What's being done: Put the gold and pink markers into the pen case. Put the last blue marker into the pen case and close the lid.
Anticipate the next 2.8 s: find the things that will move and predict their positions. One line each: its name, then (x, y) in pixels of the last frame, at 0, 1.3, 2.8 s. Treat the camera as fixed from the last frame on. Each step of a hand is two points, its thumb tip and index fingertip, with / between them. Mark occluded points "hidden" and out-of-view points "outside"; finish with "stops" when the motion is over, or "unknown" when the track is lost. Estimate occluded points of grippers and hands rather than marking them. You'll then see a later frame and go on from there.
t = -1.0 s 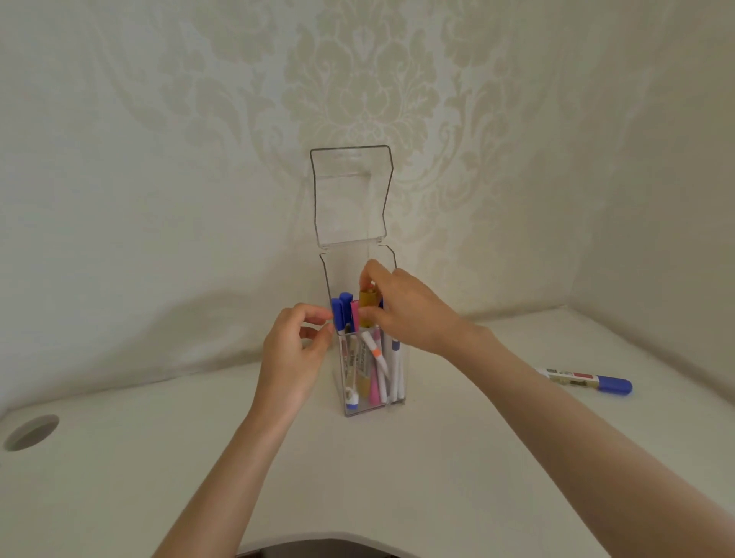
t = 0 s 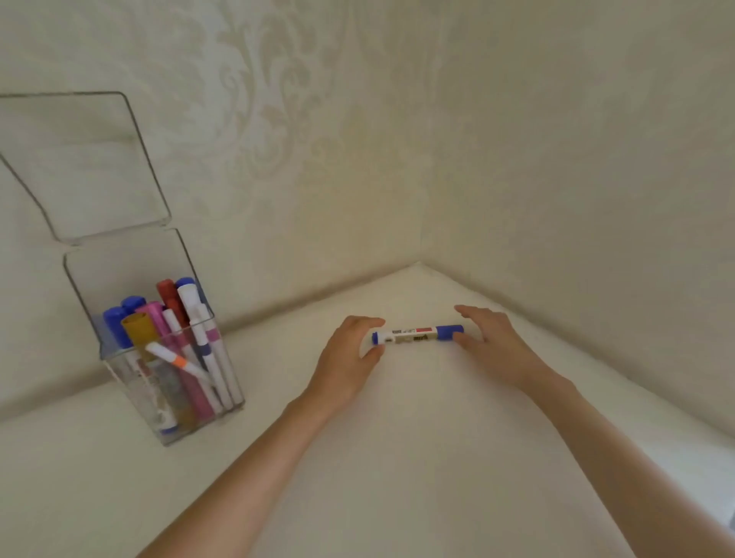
white marker with blue cap: (417, 335) (114, 332) (122, 385)
clear pen case lid: (86, 167) (86, 167) (75, 200)
left hand: (380, 344)/(385, 321) (162, 375)/(107, 318) outside/(43, 191)
right hand: (460, 334)/(453, 309) (138, 279)/(102, 252) (164, 147)/(133, 161)

